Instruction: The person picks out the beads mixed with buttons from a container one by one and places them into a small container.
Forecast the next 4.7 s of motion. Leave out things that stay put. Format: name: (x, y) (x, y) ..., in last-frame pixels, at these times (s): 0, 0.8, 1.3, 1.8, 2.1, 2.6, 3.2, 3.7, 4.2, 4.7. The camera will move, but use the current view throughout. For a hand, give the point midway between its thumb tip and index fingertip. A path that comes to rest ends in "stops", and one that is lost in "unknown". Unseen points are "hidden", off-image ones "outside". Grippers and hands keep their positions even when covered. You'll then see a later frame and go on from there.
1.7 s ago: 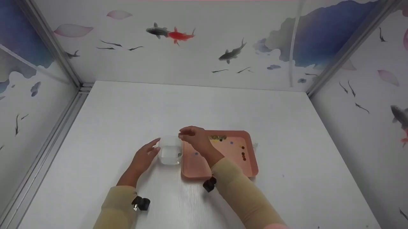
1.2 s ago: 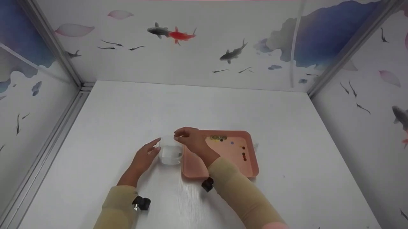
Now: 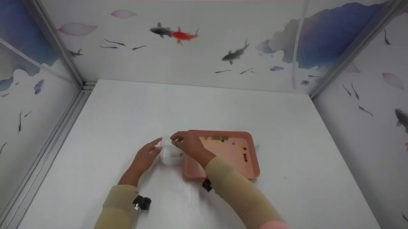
small green bead: (172, 142) (172, 144) (173, 161) stops
right hand: (175, 141) (175, 143) (175, 142) (175, 139) (178, 139) (185, 137) (197, 133) (204, 131) unknown

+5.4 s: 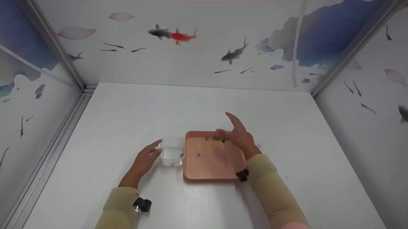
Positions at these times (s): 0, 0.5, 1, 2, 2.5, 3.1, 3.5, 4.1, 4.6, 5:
right hand: (224, 122) (229, 121) (231, 122) (230, 130) (230, 135) (230, 137) stops

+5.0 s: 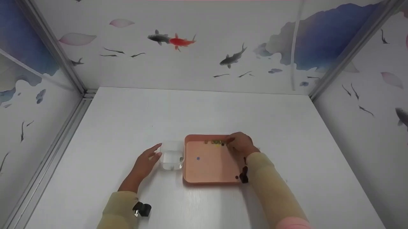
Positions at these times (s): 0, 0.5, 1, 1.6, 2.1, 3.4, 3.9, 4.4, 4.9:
small green bead: (226, 142) (227, 141) (226, 140) (223, 139) (222, 138) (216, 138) (209, 139) (201, 140) (194, 143)
right hand: (230, 143) (230, 143) (230, 142) (226, 138) (225, 138) (219, 137) (213, 137) (205, 139) (198, 142)

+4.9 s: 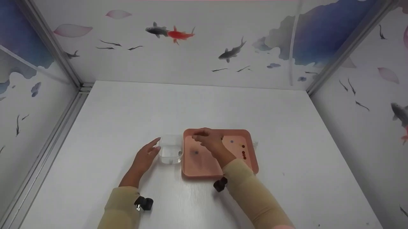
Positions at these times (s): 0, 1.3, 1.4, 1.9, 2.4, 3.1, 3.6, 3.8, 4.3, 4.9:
small green bead: (193, 137) (178, 138) (177, 137) (173, 138) (171, 141) (171, 144) hidden hidden hidden hidden
right hand: (197, 136) (182, 137) (181, 137) (177, 139) (174, 140) (173, 143) (173, 145) (173, 144) (173, 142) (176, 139)

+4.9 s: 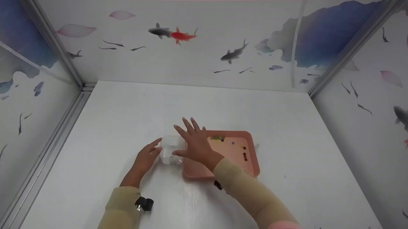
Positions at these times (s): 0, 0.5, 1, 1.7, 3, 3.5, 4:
right hand: (177, 139) (188, 135) (196, 133) (206, 130) (219, 124) (224, 121) (227, 120)

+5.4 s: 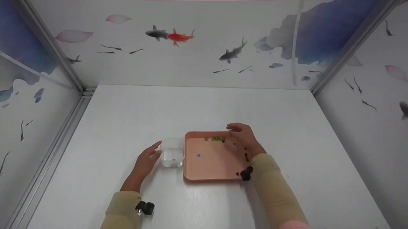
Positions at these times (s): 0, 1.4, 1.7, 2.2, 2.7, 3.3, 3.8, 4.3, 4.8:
right hand: (230, 129) (226, 139) stops

